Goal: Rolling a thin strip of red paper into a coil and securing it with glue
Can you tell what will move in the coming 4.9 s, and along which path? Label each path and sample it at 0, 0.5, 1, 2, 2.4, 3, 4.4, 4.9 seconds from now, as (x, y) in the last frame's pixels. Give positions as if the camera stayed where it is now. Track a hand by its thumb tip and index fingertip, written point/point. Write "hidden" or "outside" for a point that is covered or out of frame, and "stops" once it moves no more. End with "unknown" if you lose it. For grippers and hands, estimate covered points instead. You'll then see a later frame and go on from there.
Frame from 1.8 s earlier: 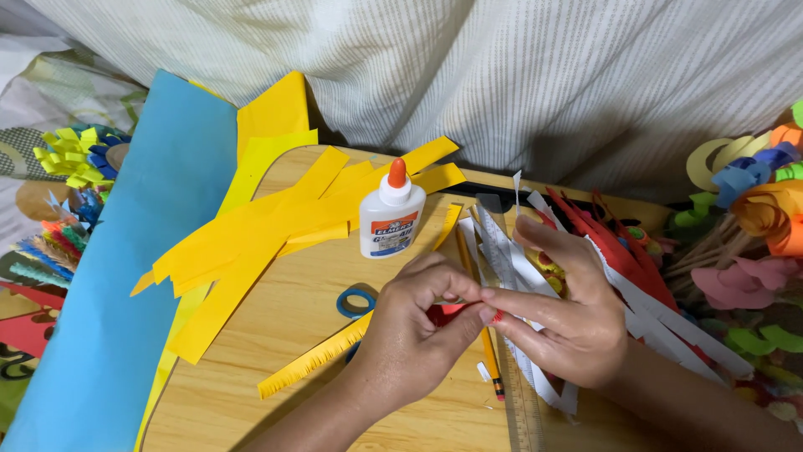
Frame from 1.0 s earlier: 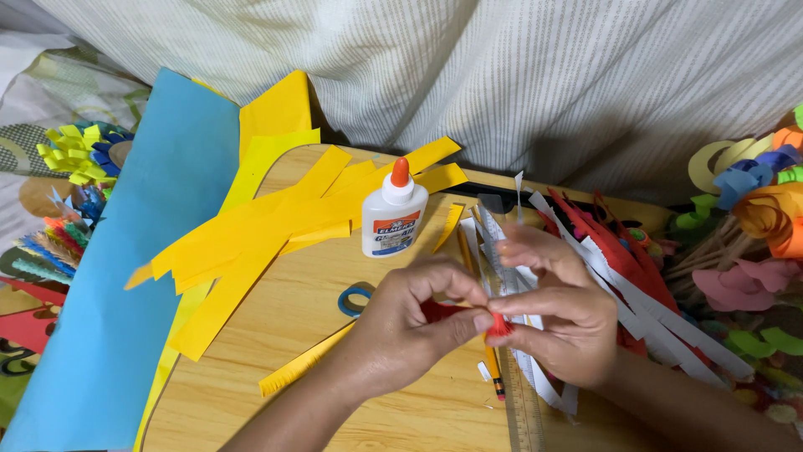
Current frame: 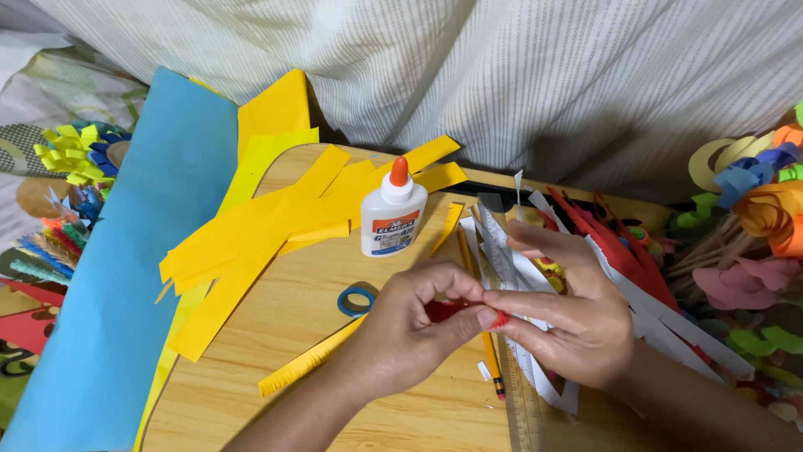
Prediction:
left hand: (496, 314)/(488, 314) (484, 306)/(476, 316) (493, 318)/(504, 313) (485, 308)/(472, 309) (490, 315)/(481, 317) (492, 316)/(490, 308) (488, 318)/(490, 302) (493, 317)/(484, 313)
right hand: (490, 321)/(489, 295) (488, 327)/(491, 299) (488, 339)/(497, 289) (488, 314)/(489, 291) (489, 334)/(491, 307) (490, 323)/(495, 297) (485, 330)/(486, 307) (485, 327)/(489, 299)

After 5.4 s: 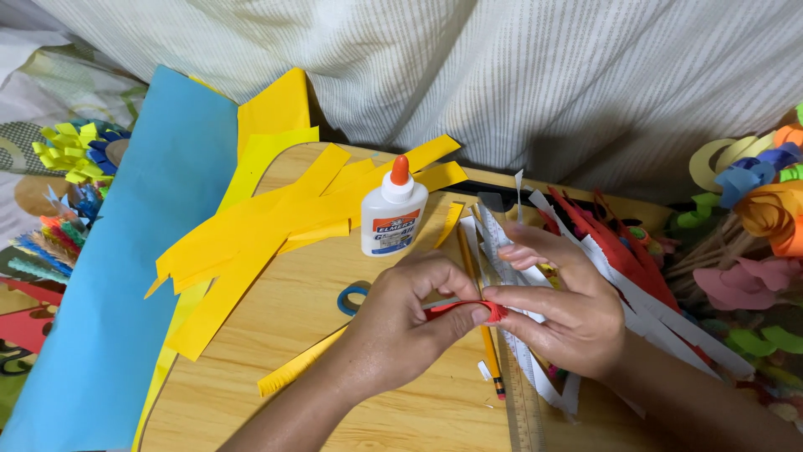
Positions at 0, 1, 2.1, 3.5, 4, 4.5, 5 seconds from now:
red fringed paper coil: (489, 311) (493, 324) (496, 327) (494, 317) (497, 332) (499, 329) (491, 310)
left hand: (489, 308)/(473, 308) (490, 321)/(486, 312) (491, 315)/(479, 319) (488, 311)/(477, 315) (493, 327)/(502, 323) (497, 328)/(483, 317) (490, 314)/(480, 305)
right hand: (488, 317)/(489, 292) (483, 331)/(486, 303) (488, 334)/(492, 307) (492, 319)/(493, 299) (489, 336)/(498, 299) (496, 329)/(492, 307) (493, 308)/(493, 291)

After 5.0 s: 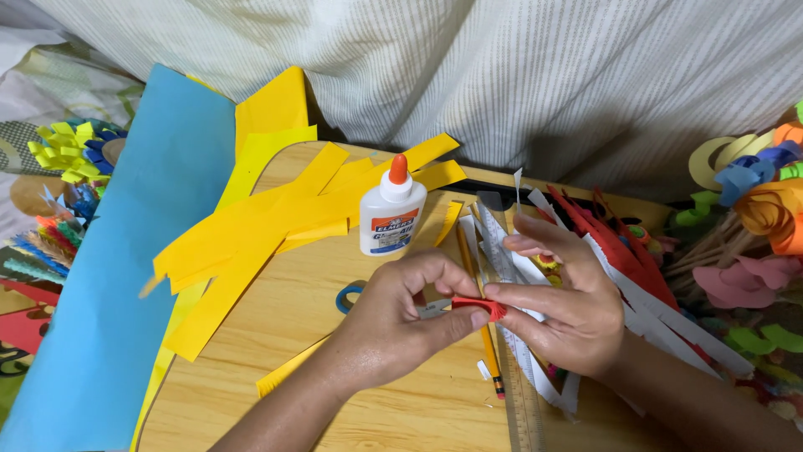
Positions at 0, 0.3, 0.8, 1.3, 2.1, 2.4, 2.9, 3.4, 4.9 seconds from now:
red fringed paper coil: (489, 309) (492, 317) (499, 336) (485, 312) (495, 316) (502, 334) (498, 330) (491, 318) (486, 291)
left hand: (488, 313)/(479, 304) (484, 308)/(470, 313) (499, 331)/(503, 330) (495, 308)/(483, 301) (483, 307)/(475, 310) (496, 320)/(483, 325) (499, 327)/(493, 321) (491, 312)/(485, 308) (451, 270)/(454, 264)
right hand: (492, 307)/(492, 290) (487, 316)/(490, 298) (493, 340)/(520, 295) (488, 319)/(493, 302) (486, 316)/(492, 296) (496, 337)/(501, 313) (493, 337)/(500, 302) (487, 330)/(497, 311) (499, 301)/(486, 283)

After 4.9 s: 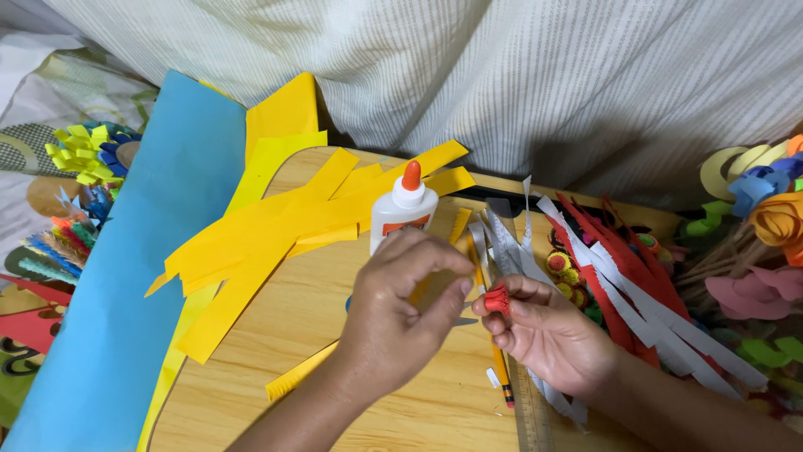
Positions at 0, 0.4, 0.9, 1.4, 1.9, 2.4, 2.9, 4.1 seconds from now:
red fringed paper coil: (497, 300) (498, 306) (499, 315) (499, 307) (499, 307) (496, 308) (500, 297) (512, 311)
left hand: (466, 279)/(469, 274) (493, 311)/(491, 298) (493, 309)/(490, 311) (490, 304)/(492, 306) (489, 303)/(486, 309) (487, 298)/(483, 308) (491, 301)/(485, 299) (501, 315)/(515, 299)
right hand: (511, 310)/(497, 292) (498, 327)/(499, 300) (501, 331)/(501, 309) (512, 310)/(500, 293) (510, 312)/(496, 292) (511, 313)/(497, 295) (511, 304)/(495, 286) (510, 316)/(512, 313)

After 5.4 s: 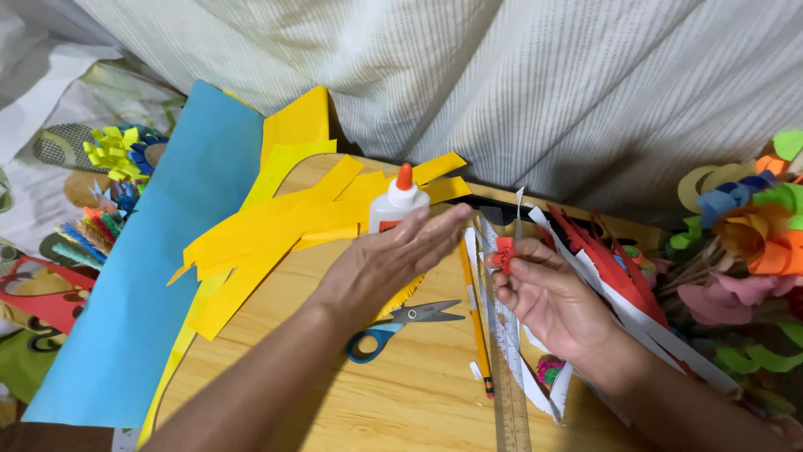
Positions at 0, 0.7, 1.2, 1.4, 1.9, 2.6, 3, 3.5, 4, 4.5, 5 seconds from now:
red fringed paper coil: (502, 255) (501, 261) (483, 277) (480, 281) (481, 285) (479, 287) (478, 288) (477, 289) (478, 287) (480, 286) (484, 284)
white glue bottle with orange cap: (398, 210) (389, 159) (370, 177) (377, 184) (380, 191) (381, 193) (381, 194) (383, 195) (366, 185) (375, 192) (378, 194)
left hand: (386, 246)/(466, 231) (427, 175)/(424, 165) (394, 198)/(394, 180) (396, 203)/(395, 183) (398, 207)/(402, 192) (401, 210)/(401, 196) (401, 211)/(402, 195) (407, 218)/(411, 205) (388, 204)/(390, 188) (398, 210)/(399, 197) (404, 215)/(405, 204)
right hand: (512, 267)/(507, 250) (512, 274)/(503, 257) (496, 287)/(480, 270) (493, 289)/(476, 275) (496, 293)/(483, 276) (494, 298)/(482, 280) (492, 298)/(481, 281) (492, 299)/(479, 282) (493, 295)/(473, 279) (496, 295)/(480, 278) (498, 293)/(481, 276)

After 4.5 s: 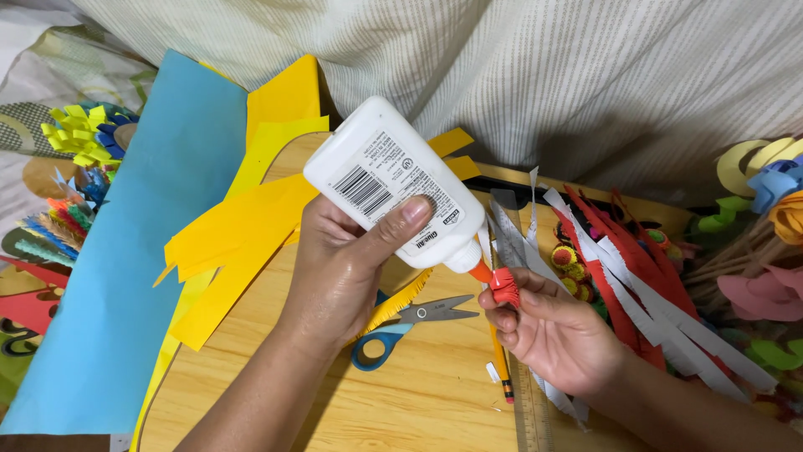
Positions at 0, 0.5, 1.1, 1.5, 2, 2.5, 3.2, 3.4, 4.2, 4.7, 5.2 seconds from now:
red fringed paper coil: (504, 288) (509, 286) (508, 285) (508, 288) (510, 289) (506, 289) (455, 376) (455, 374) (497, 304) (516, 300) (512, 311)
white glue bottle with orange cap: (395, 186) (399, 190) (391, 188) (393, 188) (400, 191) (400, 194) (434, 141) (453, 169) (468, 187) stops
left hand: (424, 209)/(423, 192) (433, 217)/(433, 201) (429, 217)/(428, 202) (428, 214)/(426, 197) (436, 221)/(439, 208) (449, 230)/(445, 214) (457, 197)/(462, 182) (430, 197)/(442, 194) (472, 208)/(469, 189) (496, 300)/(488, 311) (509, 314)/(498, 315)
right hand: (523, 299)/(505, 279) (525, 296)/(506, 276) (525, 296)/(505, 277) (523, 297)/(510, 280) (526, 298)/(512, 282) (524, 299)/(504, 282) (459, 392)/(449, 366) (458, 388)/(447, 363) (495, 324)/(497, 297) (513, 313)/(527, 308) (513, 320)/(524, 320)

